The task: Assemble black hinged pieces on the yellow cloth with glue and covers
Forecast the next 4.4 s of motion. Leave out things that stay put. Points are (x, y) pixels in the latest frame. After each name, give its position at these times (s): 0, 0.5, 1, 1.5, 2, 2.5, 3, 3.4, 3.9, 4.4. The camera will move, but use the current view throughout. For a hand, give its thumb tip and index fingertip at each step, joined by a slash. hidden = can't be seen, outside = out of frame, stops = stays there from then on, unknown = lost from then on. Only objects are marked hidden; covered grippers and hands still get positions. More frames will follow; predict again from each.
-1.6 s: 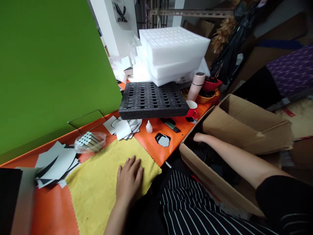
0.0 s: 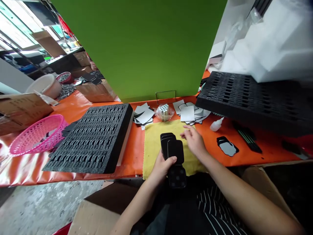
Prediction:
black hinged compact case: hidden hidden (162, 142) (149, 143) (158, 141) (152, 147) (152, 148) (153, 146) (152, 147) hidden
black hinged compact case: hidden hidden (166, 154) (156, 153) (166, 149) (166, 149) (166, 149) (164, 146) (164, 147) hidden
black hinged compact case: hidden hidden (179, 153) (178, 149) (181, 154) (180, 149) (178, 148) stops
black hinged compact case: hidden hidden (186, 147) (188, 144) (194, 144) stops
left hand: (177, 157)/(173, 148) (174, 154)/(173, 146) (167, 146)/(166, 140) (151, 147)/(153, 141) (162, 139)/(163, 138) (156, 147)/(148, 138) (157, 147)/(153, 141) (163, 154)/(159, 139) (165, 154)/(158, 138) unknown
right hand: (185, 131)/(183, 127) (176, 148)/(174, 146) (182, 138)/(183, 130) (176, 163)/(177, 146) (176, 157)/(181, 141) (178, 146)/(179, 137) (181, 143)/(180, 133) (177, 158)/(175, 141) stops

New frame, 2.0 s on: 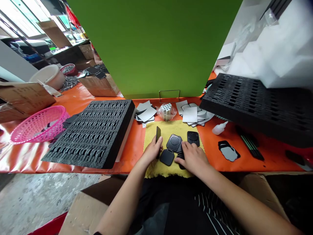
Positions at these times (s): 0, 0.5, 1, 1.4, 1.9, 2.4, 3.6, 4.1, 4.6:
black hinged compact case: (158, 140) (152, 146) (152, 146) (152, 145) (152, 146) hidden (151, 147) stops
black hinged compact case: (170, 150) (170, 150) (170, 150) (164, 146) (165, 147) hidden (162, 147) stops
black hinged compact case: (181, 155) (180, 150) (178, 149) (178, 149) (178, 147) (177, 147) hidden (174, 142) (174, 142)
black hinged compact case: (195, 146) (195, 146) (195, 146) (195, 146) (194, 145) (194, 145) (186, 146) (186, 143) (186, 143)
left hand: (163, 138)/(163, 137) (156, 146)/(148, 137) (157, 146)/(153, 140) (162, 154)/(159, 138) (165, 154)/(159, 137) unknown
right hand: (175, 158)/(182, 142) (179, 147)/(180, 138) (181, 144)/(181, 134) (176, 159)/(175, 141) (176, 159)/(175, 140) (178, 158)/(175, 140) (185, 148)/(182, 138) outside (258, 194)/(259, 191)

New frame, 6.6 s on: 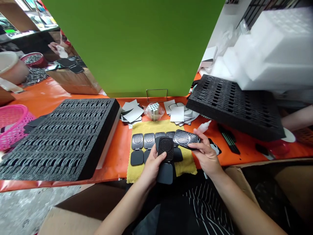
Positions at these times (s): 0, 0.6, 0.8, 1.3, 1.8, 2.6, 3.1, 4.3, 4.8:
black hinged compact case: (166, 161) (167, 167) (170, 170) (187, 146) stops
black hinged case with round holes: (186, 138) (174, 154) (179, 158) (164, 149) (173, 151) (171, 148) (168, 142) (175, 155) (170, 151)
left hand: (167, 152)/(160, 138) (166, 151)/(169, 151) (170, 154)/(174, 153) (158, 150)/(161, 150) (169, 154)/(170, 159) (153, 153)/(159, 155) (150, 150)/(156, 148) (175, 175)/(175, 170) (171, 164)/(173, 158)
right hand: (192, 149)/(191, 148) (185, 156)/(179, 152) (173, 171)/(171, 158) (195, 146)/(194, 141) (171, 159)/(176, 139) (187, 142)/(181, 133) (189, 138)/(184, 135) (177, 146)/(177, 133) (180, 147)/(176, 143)

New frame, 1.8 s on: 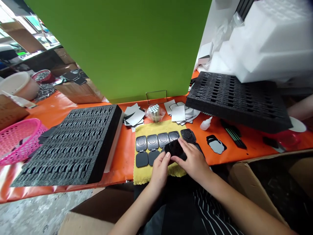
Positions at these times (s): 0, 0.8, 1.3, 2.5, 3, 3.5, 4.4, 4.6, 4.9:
black hinged case with round holes: (175, 150) (172, 147) (169, 142) (177, 154) (172, 150) (169, 147) (163, 143) (163, 145) (160, 146)
left hand: (171, 153)/(173, 158) (155, 153)/(161, 154) (152, 151)/(159, 148) (179, 173)/(178, 169) (173, 163)/(176, 157) (173, 163)/(172, 153) (161, 155)/(167, 154) (170, 160)/(169, 156) (161, 154)/(165, 157)
right hand: (174, 158)/(177, 138) (188, 140)/(182, 132) (189, 136)/(184, 133) (178, 144)/(178, 132) (181, 145)/(178, 142) (177, 152)/(174, 148) (174, 159)/(172, 164) (172, 163)/(170, 168) (170, 168)/(169, 175)

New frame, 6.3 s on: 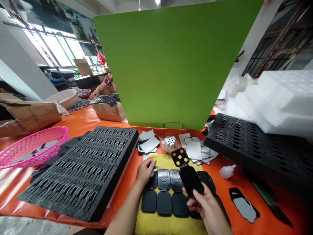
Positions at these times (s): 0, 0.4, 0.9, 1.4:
black hinged case with round holes: (186, 170) (189, 177) (186, 176) (187, 179)
left hand: (155, 161)/(157, 163) (155, 161)/(157, 163) (160, 168)/(159, 157) (167, 171)/(169, 171)
right hand: (194, 189)/(191, 184) (202, 191)/(199, 184) (201, 194)/(196, 185) (204, 185)/(203, 183)

